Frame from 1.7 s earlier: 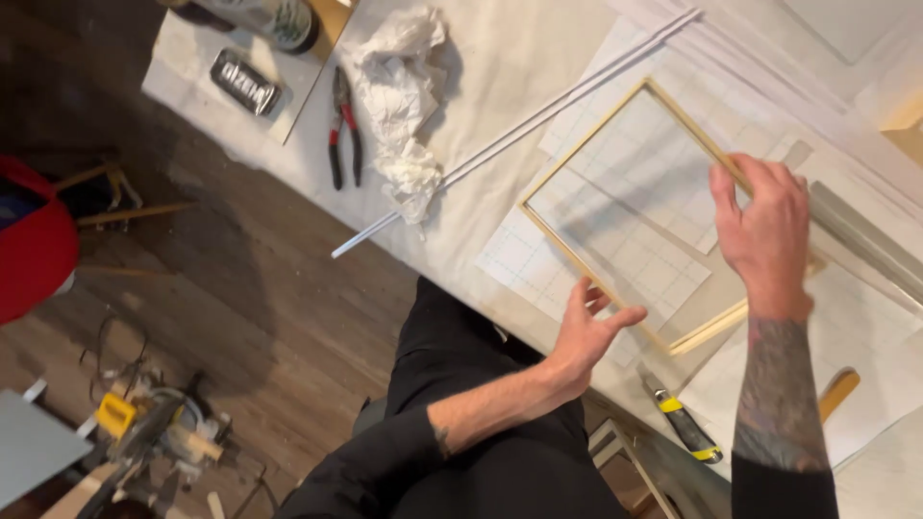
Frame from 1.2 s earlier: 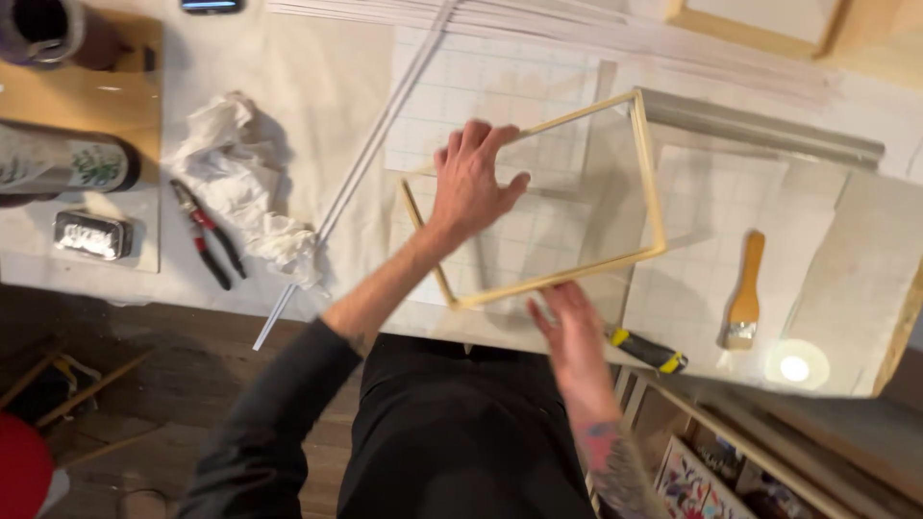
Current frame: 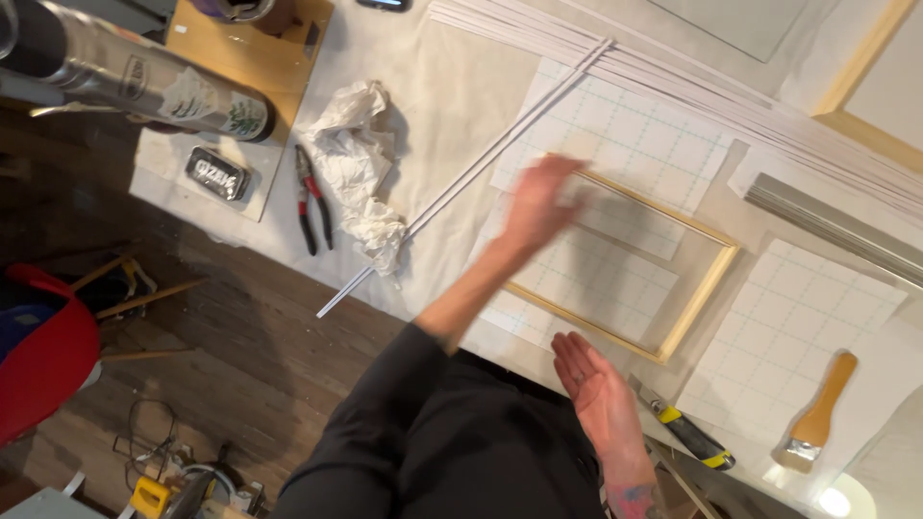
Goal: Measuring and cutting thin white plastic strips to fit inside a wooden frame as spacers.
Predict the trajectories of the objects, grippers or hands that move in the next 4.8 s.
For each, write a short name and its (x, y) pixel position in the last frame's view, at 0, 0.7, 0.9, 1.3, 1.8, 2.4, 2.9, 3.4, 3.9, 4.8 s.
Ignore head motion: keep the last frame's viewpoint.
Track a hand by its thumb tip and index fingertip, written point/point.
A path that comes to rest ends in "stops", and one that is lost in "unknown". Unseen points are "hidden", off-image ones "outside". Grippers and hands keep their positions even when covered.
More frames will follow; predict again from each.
thin white plastic strip: (470, 176) (461, 186) (464, 182) (497, 241) (619, 349) (652, 375) (660, 362) (659, 357) (663, 350) (679, 352)
left hand: (583, 204)/(582, 171) (429, 215)/(426, 214) (438, 213)/(431, 211) (536, 231)/(536, 216) (637, 369)/(633, 353) (579, 346)/(588, 337) (584, 339)/(601, 330) (583, 332)/(602, 321) (583, 327)/(597, 313) (530, 301)/(535, 281)
right hand: (597, 351)/(573, 337) (598, 353)/(584, 340) (591, 357)/(581, 344) (614, 351)/(626, 323) (666, 381)/(675, 366) (688, 402)/(692, 387) (693, 385)/(698, 376) (694, 380)/(695, 369) (686, 364)/(686, 354) (681, 364)/(679, 349)

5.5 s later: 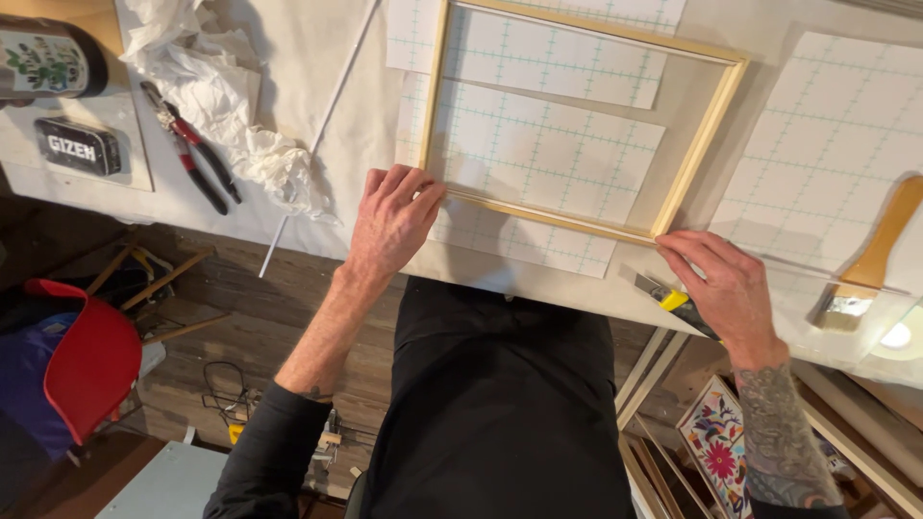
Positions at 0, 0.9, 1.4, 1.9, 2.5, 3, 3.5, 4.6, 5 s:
yellow and black utility knife: (684, 307) (684, 307) (684, 307) (700, 347) (705, 388) (642, 351) (624, 333) stops
left hand: (436, 201)/(440, 189) (594, 237)/(604, 231) (625, 243)/(630, 241) (621, 241)/(633, 241) (620, 242)/(633, 240) (614, 239)/(641, 239) stops
right hand: (665, 253)/(663, 238) (669, 255)/(667, 242) (697, 302)/(713, 283) (704, 365)/(730, 331) (675, 396)/(736, 369) (644, 342)/(671, 330) (621, 325)/(651, 308) (623, 324)/(658, 302) (625, 322)/(660, 300)

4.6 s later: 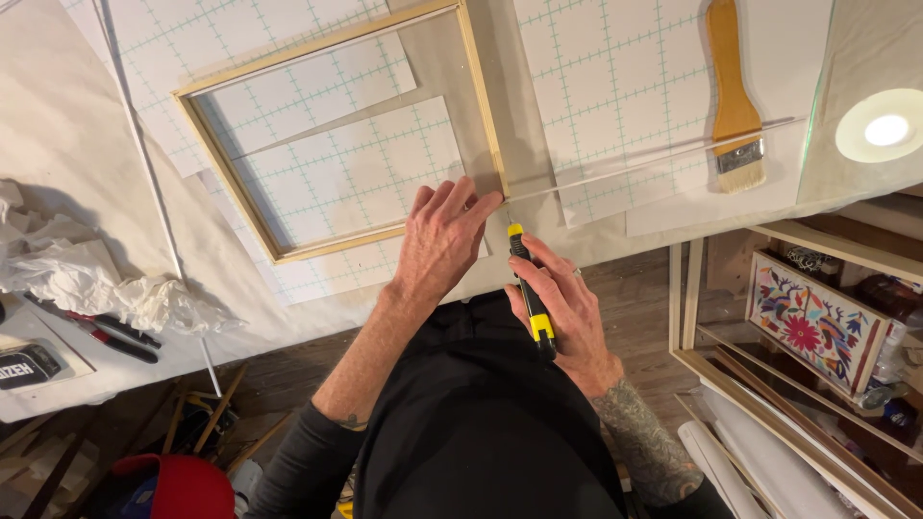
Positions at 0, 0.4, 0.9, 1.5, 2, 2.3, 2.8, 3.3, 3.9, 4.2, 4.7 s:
thin white plastic strip: (519, 198) (519, 195) (512, 199) (510, 201) (504, 214) (484, 261) (472, 278) (448, 269) stops
yellow and black utility knife: (531, 288) (532, 289) (528, 289) (530, 289) (615, 312) (580, 345) (519, 348) (504, 324) (492, 314) (488, 314) (483, 311)
left hand: (475, 216)/(494, 198) (475, 213)/(491, 198) (473, 216)/(486, 203) (473, 218)/(488, 203) (473, 224)/(477, 222) (466, 276)/(469, 261) (426, 296)/(429, 285) (424, 296)/(425, 280) (434, 299)/(434, 277) stops
right hand: (510, 292)/(515, 260) (509, 290)/(515, 257) (505, 289)/(513, 258) (510, 284)/(515, 260) (618, 345)/(640, 283) (564, 383)/(604, 322) (509, 359)/(519, 327) (496, 339)/(498, 311) (486, 338)/(484, 307) (483, 338)/(479, 307) (479, 338)/(474, 307)

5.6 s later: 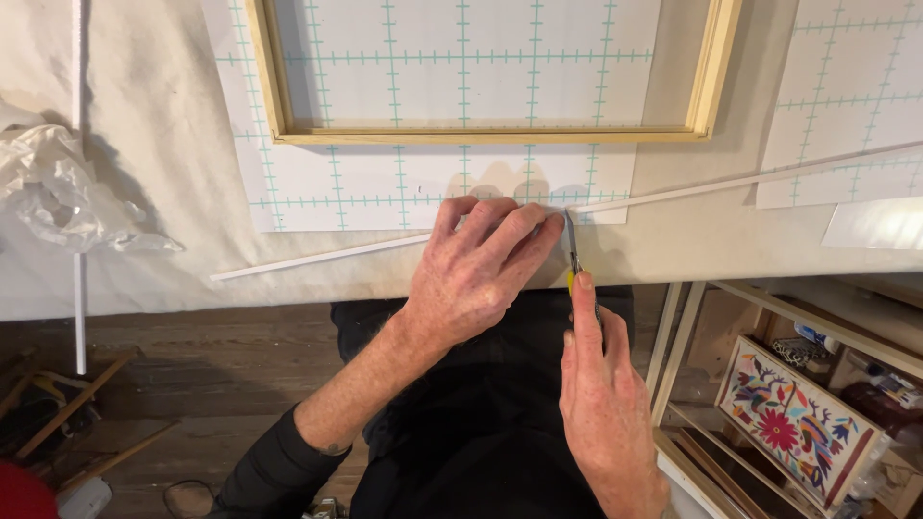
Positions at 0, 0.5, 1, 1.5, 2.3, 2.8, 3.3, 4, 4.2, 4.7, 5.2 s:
thin white plastic strip: (571, 211) (570, 213) (570, 218) (397, 252) (388, 260) (384, 351) outside outside outside outside outside
yellow and black utility knife: (574, 296) (574, 296) (570, 302) (614, 336) (709, 340) (690, 435) outside outside outside hidden hidden
left hand: (532, 258)/(551, 215) (535, 255)/(553, 218) (532, 256)/(552, 221) (529, 250)/(546, 231) (535, 258)/(547, 241) (550, 344)/(565, 330) outside outside/(328, 518) outside/(331, 516) outside/(336, 511) outside/(347, 505)
right hand: (563, 344)/(589, 277) (564, 343)/(590, 277) (562, 353)/(588, 282) (599, 358)/(655, 293) (703, 335)/(720, 283) (697, 410)/(705, 368) outside outside outside outside outside

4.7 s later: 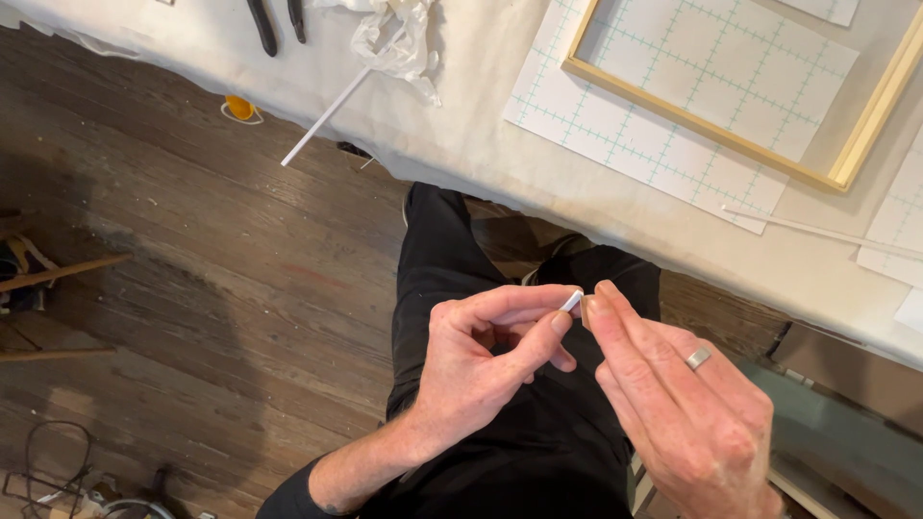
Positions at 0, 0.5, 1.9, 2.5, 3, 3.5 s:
thin white plastic strip: (499, 386) (498, 401) (515, 378) (511, 357) (441, 330) (379, 311)
yellow and black utility knife: hidden hidden hidden (647, 390) (589, 380) (486, 398)
left hand: (561, 323)/(574, 292) (558, 324)/(578, 295) (571, 321)/(589, 292) (556, 346)/(561, 329) (481, 381)/(468, 360) (397, 384)/(394, 372)
right hand: (612, 348)/(605, 294) (633, 352)/(623, 307) (633, 342)/(619, 296) (601, 349)/(601, 318) (519, 357)/(533, 337) (434, 357)/(431, 354)

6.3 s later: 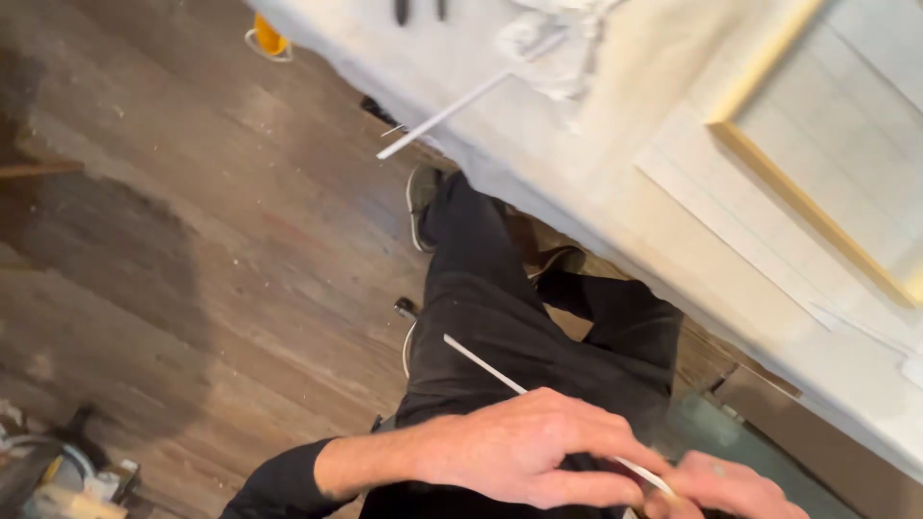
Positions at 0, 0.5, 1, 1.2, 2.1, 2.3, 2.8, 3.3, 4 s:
thin white plastic strip: (555, 411) (600, 412) (652, 340) (669, 201) (718, 253) (730, 316) (773, 485) (686, 432) (745, 461)
yellow and black utility knife: hidden outside (848, 438) (879, 470) outside outside (865, 435) (806, 452) outside
left hand: (625, 496)/(649, 467) (676, 436)/(685, 432) (736, 335)/(757, 321) (754, 227)/(791, 203) (793, 338)/(846, 302) (791, 422)/(829, 405) outside (758, 431)/(783, 407) (784, 492)/(807, 478)

